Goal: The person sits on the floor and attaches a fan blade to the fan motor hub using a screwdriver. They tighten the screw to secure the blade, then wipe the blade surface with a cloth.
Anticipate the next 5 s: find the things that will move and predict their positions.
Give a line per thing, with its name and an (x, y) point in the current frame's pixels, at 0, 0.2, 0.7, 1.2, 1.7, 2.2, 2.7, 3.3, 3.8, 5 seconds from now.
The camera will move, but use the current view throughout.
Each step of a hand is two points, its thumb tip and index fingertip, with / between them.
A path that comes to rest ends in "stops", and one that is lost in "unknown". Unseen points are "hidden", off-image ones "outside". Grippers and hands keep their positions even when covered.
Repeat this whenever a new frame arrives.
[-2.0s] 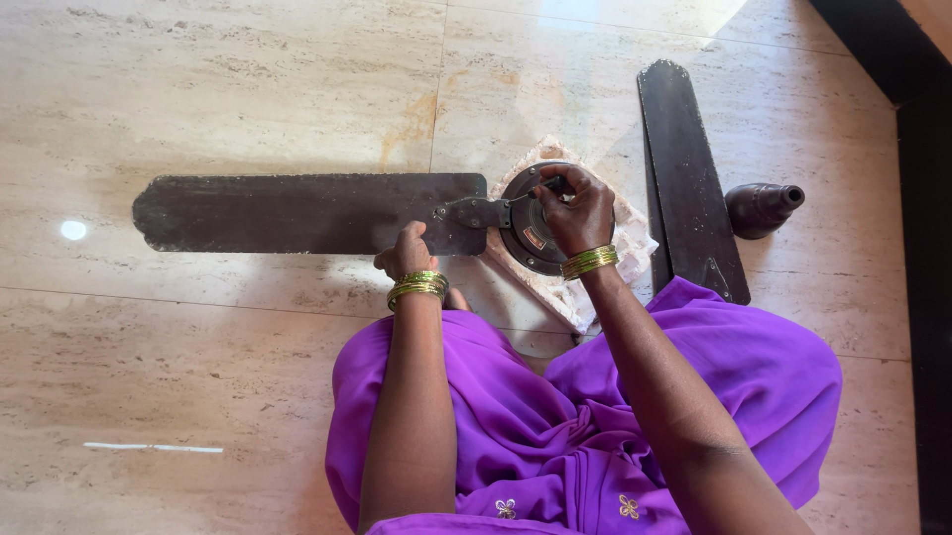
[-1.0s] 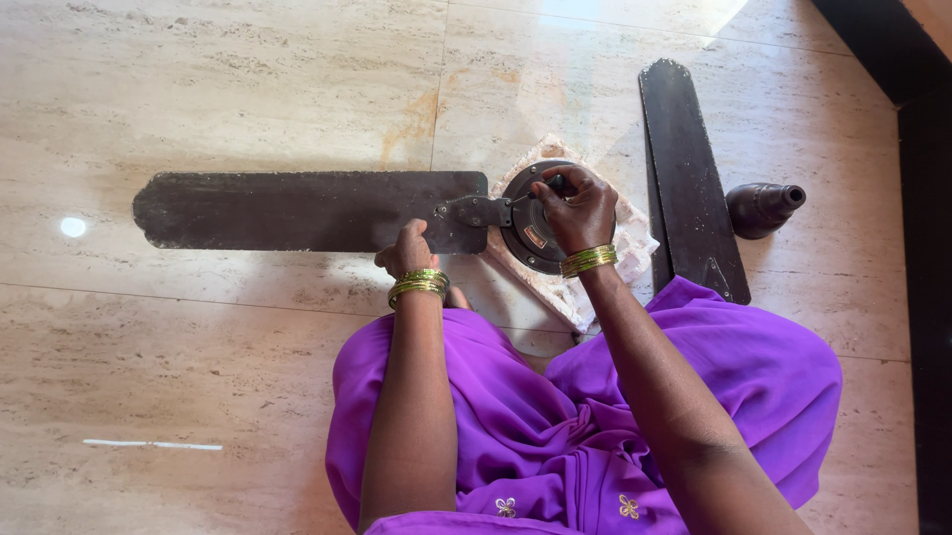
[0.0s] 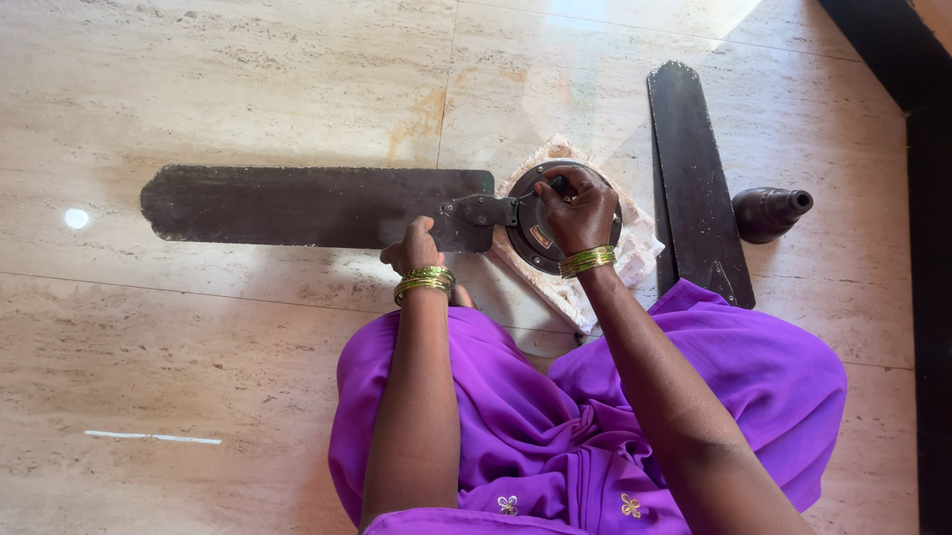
right hand: (538, 186)/(547, 175) (536, 187)/(545, 175) (540, 187)/(548, 176) (537, 182)/(545, 149) (528, 178)/(547, 155) (516, 178)/(542, 180) (517, 178)/(541, 179) (528, 171)/(549, 170) (526, 172)/(546, 170) (524, 181)/(529, 157)

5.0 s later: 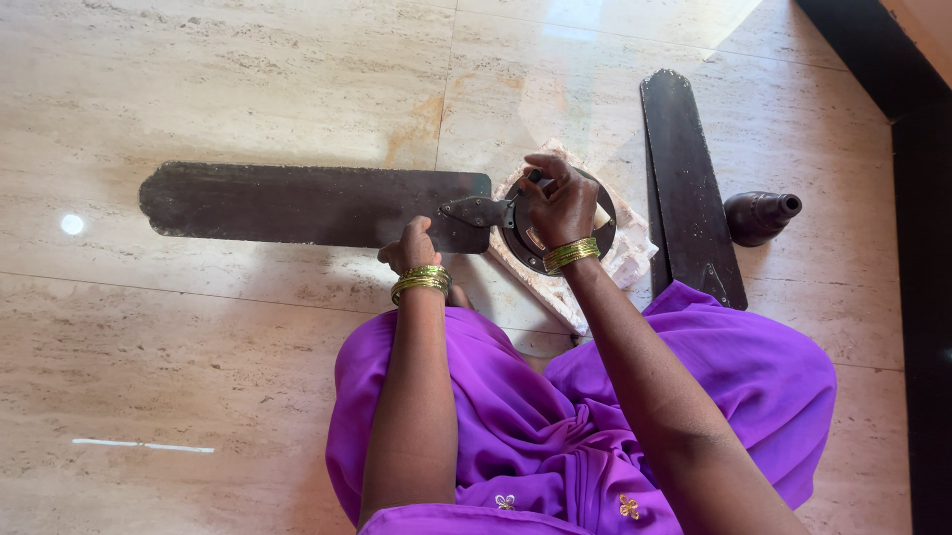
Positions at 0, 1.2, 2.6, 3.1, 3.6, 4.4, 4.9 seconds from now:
right hand: (524, 183)/(528, 159) (536, 181)/(549, 173) (522, 176)/(535, 173) (532, 174)/(535, 159) (537, 168)/(551, 155) (548, 170)/(552, 153) (534, 174)/(541, 159)

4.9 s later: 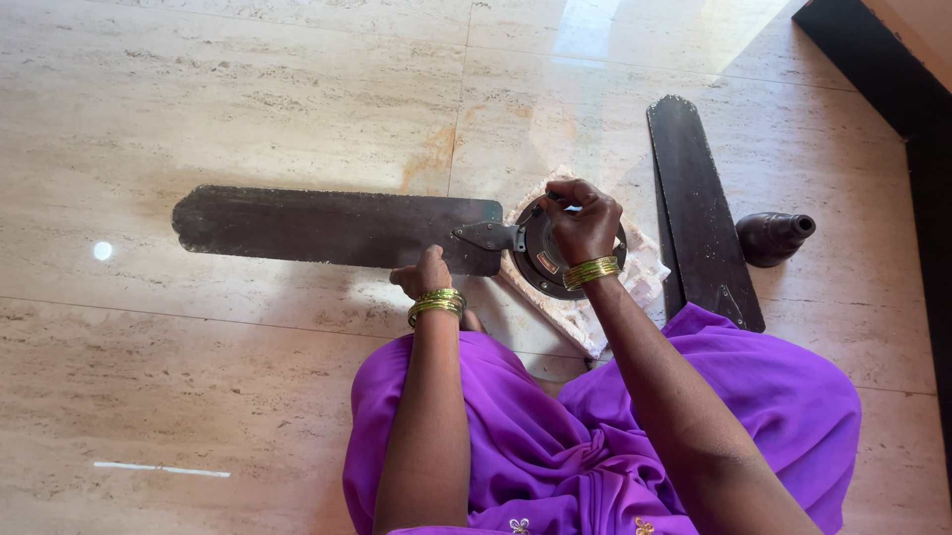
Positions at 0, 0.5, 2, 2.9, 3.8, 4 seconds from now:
left hand: (437, 247)/(400, 271) (437, 254)/(403, 271) (425, 269)/(396, 272) (423, 266)/(392, 268) stops

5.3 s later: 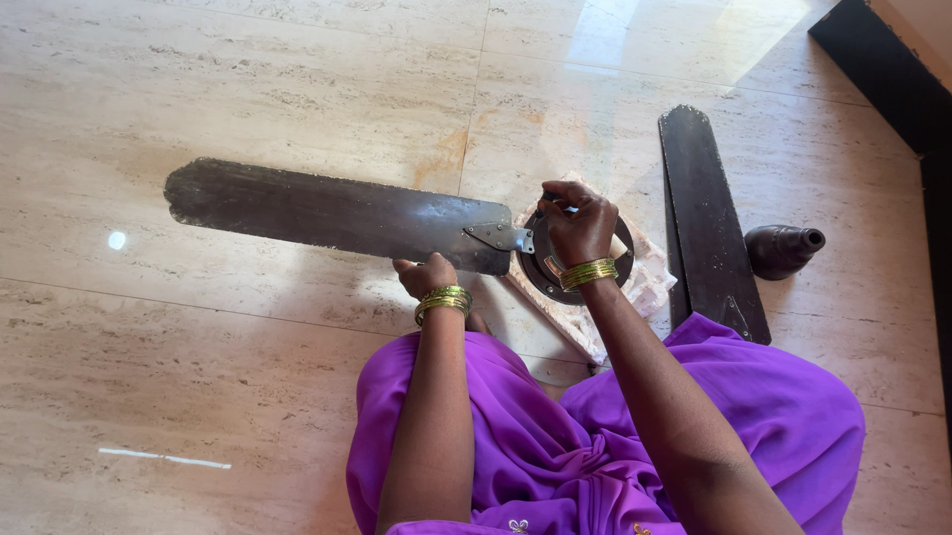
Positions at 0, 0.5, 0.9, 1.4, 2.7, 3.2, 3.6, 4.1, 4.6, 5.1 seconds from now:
dark-handled screwdriver: (546, 202) (547, 204) (549, 204) (549, 202) (564, 208) (562, 209) (558, 208) (555, 213) (556, 215) (563, 215)
right hand: (543, 203)/(544, 185) (543, 201)/(551, 188) (549, 206)/(550, 188) (542, 203)/(546, 185) (562, 203)/(572, 190) (559, 204)/(569, 191) (549, 207)/(564, 198) (548, 210)/(564, 207) (547, 208)/(559, 207) (558, 208)/(571, 206)

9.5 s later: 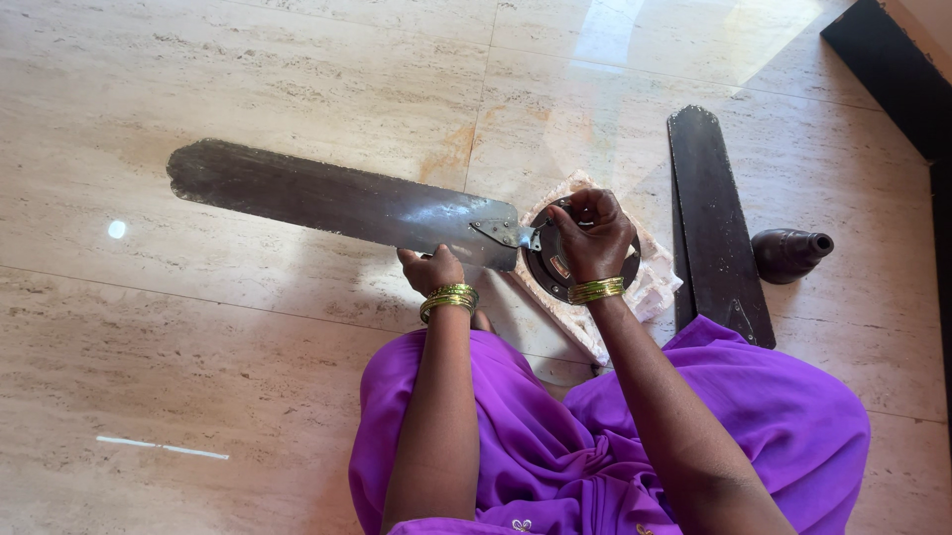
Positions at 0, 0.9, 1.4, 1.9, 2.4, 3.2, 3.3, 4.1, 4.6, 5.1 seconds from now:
dark-handled screwdriver: (558, 214) (554, 206) (559, 205) (564, 203) (558, 202) (553, 204) (552, 206) (581, 191) (561, 248) (569, 261)
left hand: (440, 246)/(397, 246) (438, 248)/(398, 248) (437, 247)/(397, 248) (437, 244)/(400, 243) (437, 244)/(400, 243) (439, 243)/(402, 240) (440, 243)/(411, 237) (439, 244)/(410, 235) (442, 249)/(417, 243) (443, 247)/(421, 244)
right hand: (550, 208)/(570, 202) (550, 202)/(564, 192) (560, 206)/(562, 189) (560, 197)/(571, 183) (552, 198)/(559, 184) (547, 203)/(556, 185) (549, 201)/(555, 187) (591, 181)/(596, 164) (541, 231)/(542, 230) (538, 230)/(540, 231)

